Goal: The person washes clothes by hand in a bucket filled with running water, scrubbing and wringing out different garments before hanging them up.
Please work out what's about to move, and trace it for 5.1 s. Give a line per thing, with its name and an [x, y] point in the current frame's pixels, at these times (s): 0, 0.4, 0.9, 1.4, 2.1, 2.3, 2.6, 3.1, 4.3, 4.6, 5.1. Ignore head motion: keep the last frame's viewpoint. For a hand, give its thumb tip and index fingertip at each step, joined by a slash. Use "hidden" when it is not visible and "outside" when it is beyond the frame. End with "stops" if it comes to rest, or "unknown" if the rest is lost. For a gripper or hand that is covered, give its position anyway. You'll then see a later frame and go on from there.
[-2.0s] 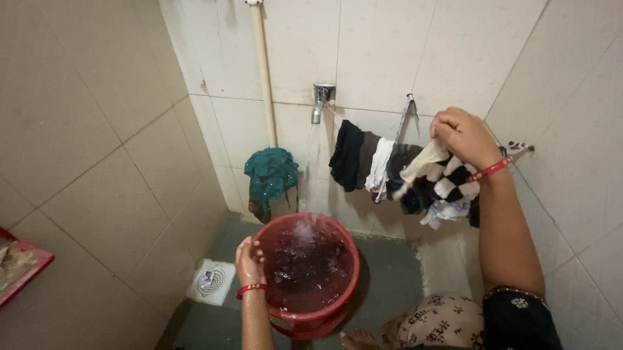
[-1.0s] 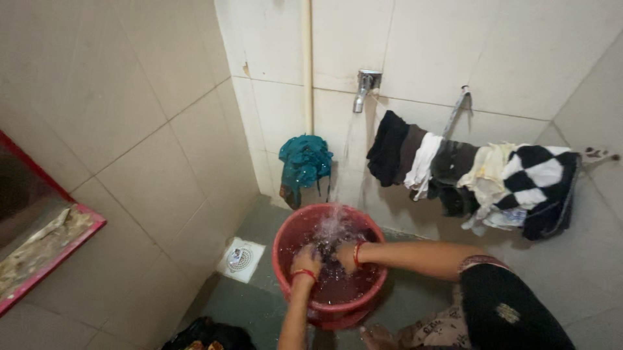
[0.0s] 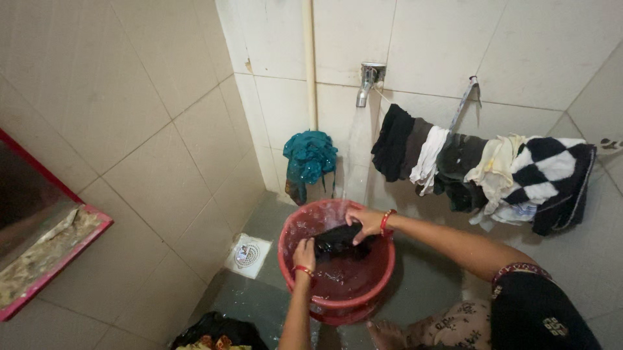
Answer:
small dark garment: [338, 240] [334, 247] [327, 249] [322, 245] [337, 254] [338, 258] [345, 257] [344, 217] [337, 261] [327, 261] [320, 208]
left hand: [313, 238]/[311, 238] [310, 233]/[312, 234] [309, 235]/[309, 233] [295, 235]/[299, 233] [329, 271]/[327, 253] [330, 271]/[317, 252] [338, 250]/[330, 244] [299, 218]/[305, 207] [338, 288]/[333, 289] [306, 244]/[303, 244] [290, 187]/[286, 186]
right hand: [354, 241]/[350, 224] [347, 232]/[349, 228] [327, 248]/[330, 243] [351, 261]/[345, 247] [345, 253]/[341, 245] [356, 260]/[340, 245] [332, 240]/[333, 237] [358, 171]/[357, 169] [343, 270]/[336, 268] [339, 238]/[332, 237] [345, 176]/[340, 175]

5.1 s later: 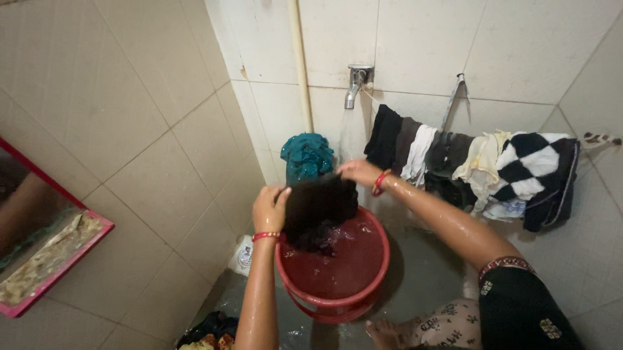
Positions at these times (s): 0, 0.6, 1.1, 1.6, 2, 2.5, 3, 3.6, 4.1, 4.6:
small dark garment: [317, 209] [320, 246] [326, 253] [317, 209] [318, 238] [323, 246] [336, 220] [325, 246] [331, 259] [334, 235]
left hand: [286, 190]/[283, 188] [331, 278]/[328, 274] [303, 229]/[298, 228] [278, 190]/[272, 188] [329, 268]/[321, 266] [338, 294]/[332, 292] [321, 196]/[313, 195] [330, 245]/[320, 236] [329, 267]/[324, 265] [308, 241]/[307, 243]
right hand: [343, 176]/[339, 175] [343, 267]/[333, 259] [350, 241]/[346, 233] [345, 173]/[339, 169] [341, 262]/[336, 259] [347, 272]/[344, 270] [349, 177]/[345, 174] [332, 258]/[334, 252] [339, 280]/[345, 277] [333, 201]/[338, 202]

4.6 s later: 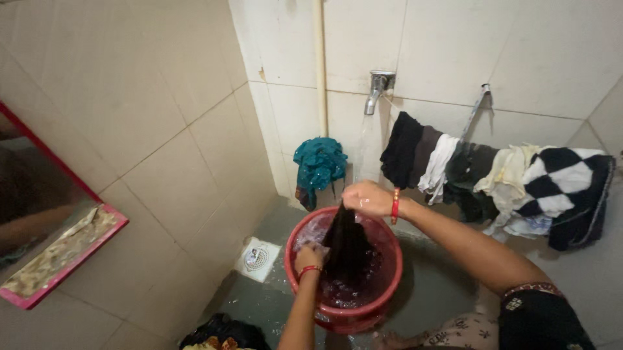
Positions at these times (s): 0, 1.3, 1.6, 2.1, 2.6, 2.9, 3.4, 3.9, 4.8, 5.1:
small dark garment: [346, 245] [332, 253] [347, 264] [344, 262] [334, 208] [341, 256] [348, 260] [336, 223] [343, 260] [343, 251]
left hand: [317, 249]/[316, 251] [325, 246]/[319, 241] [330, 254]/[327, 249] [326, 244]/[324, 244] [320, 236]/[323, 233] [318, 250]/[318, 256] [337, 263]/[326, 244] [347, 265]/[316, 231] [345, 274]/[333, 254] [349, 265]/[336, 246]
right hand: [349, 210]/[353, 211] [343, 276]/[339, 267] [339, 269]/[339, 262] [330, 259]/[330, 256] [319, 159]/[316, 161] [326, 236]/[324, 233] [338, 266]/[334, 262] [326, 188]/[325, 190] [338, 265]/[333, 258] [337, 258]/[337, 252]

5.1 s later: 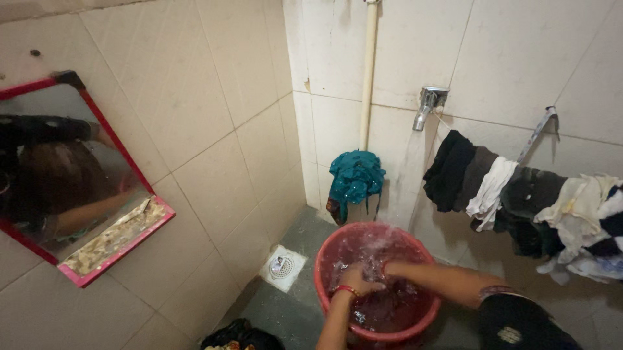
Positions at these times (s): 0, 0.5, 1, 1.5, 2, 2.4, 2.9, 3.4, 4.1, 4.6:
small dark garment: [376, 273] [367, 216] [360, 254] [345, 271] [345, 278] [380, 279] [486, 202] [493, 187] [468, 182] [475, 198]
left hand: [382, 289]/[368, 267] [377, 265]/[366, 252] [333, 254]/[351, 240] [334, 264]/[346, 252] [339, 268]/[354, 265] [353, 255]/[377, 248] [420, 243]/[436, 233] [460, 222]/[455, 212] [431, 265]/[422, 248] [307, 293]/[310, 287]
right hand: [369, 280]/[368, 274] [357, 170]/[360, 178] [347, 212]/[353, 219] [334, 279]/[341, 260] [337, 279]/[344, 275] [357, 247]/[364, 244] [509, 153]/[488, 158] [511, 133]/[511, 127] [484, 143]/[492, 143] [308, 299]/[311, 269]

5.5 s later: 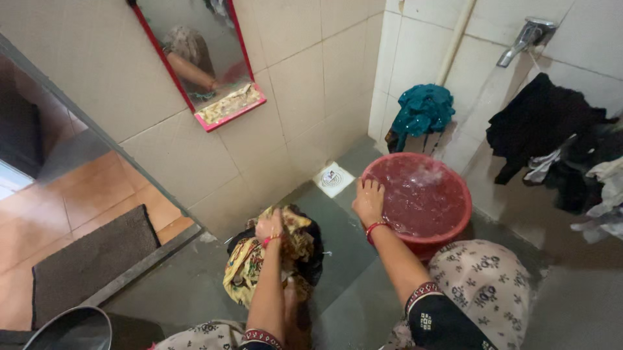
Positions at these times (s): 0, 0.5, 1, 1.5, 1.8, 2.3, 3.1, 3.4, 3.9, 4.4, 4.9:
long yellow patterned cloth: [261, 261] [287, 218] [314, 207] [374, 168] [373, 208] [374, 210] [370, 222] [373, 215] [368, 218] [351, 223] [361, 227]
left hand: [281, 212]/[271, 219] [300, 163]/[303, 164] [329, 144]/[333, 140] [317, 137]/[325, 137] [349, 145]/[356, 146] [356, 157]/[360, 159] [382, 170]/[372, 176] [406, 177]/[402, 172] [361, 227]/[356, 201] [358, 199]/[350, 191] [388, 206]/[378, 187]
right hand: [359, 196]/[361, 178] [358, 189]/[357, 183] [355, 211]/[358, 191] [597, 52]/[601, 30] [466, 177]/[462, 168] [394, 229]/[388, 204] [396, 216]/[390, 197] [395, 199]/[387, 189] [420, 192]/[421, 191] [408, 200]/[405, 177] [411, 202]/[405, 196]

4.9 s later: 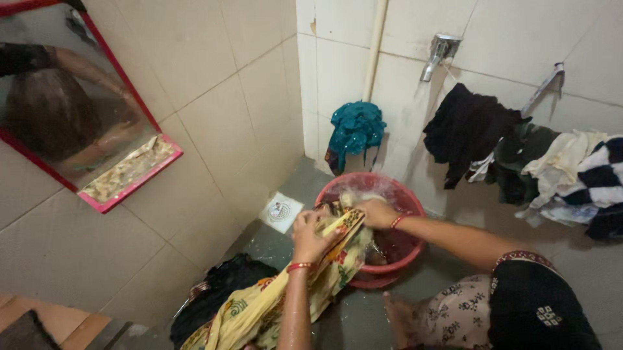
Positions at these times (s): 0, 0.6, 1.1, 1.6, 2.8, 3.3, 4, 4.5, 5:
long yellow patterned cloth: [316, 267] [305, 284] [308, 259] [350, 243] [339, 256] [347, 248] [371, 237] stops
left hand: [339, 235]/[324, 216] [329, 295]/[319, 283] [312, 252]/[304, 235] [387, 240]/[358, 198] [321, 263]/[331, 264] [340, 231]/[350, 229] [278, 211]/[282, 205] [302, 214]/[283, 205] [343, 236]/[337, 230]
right hand: [361, 219]/[354, 214] [332, 259]/[309, 247] [327, 268]/[302, 223] [387, 185]/[384, 182] [354, 238]/[351, 227] [365, 259]/[348, 228] [394, 207]/[385, 190] [368, 248]/[373, 233] [365, 245]/[368, 231]

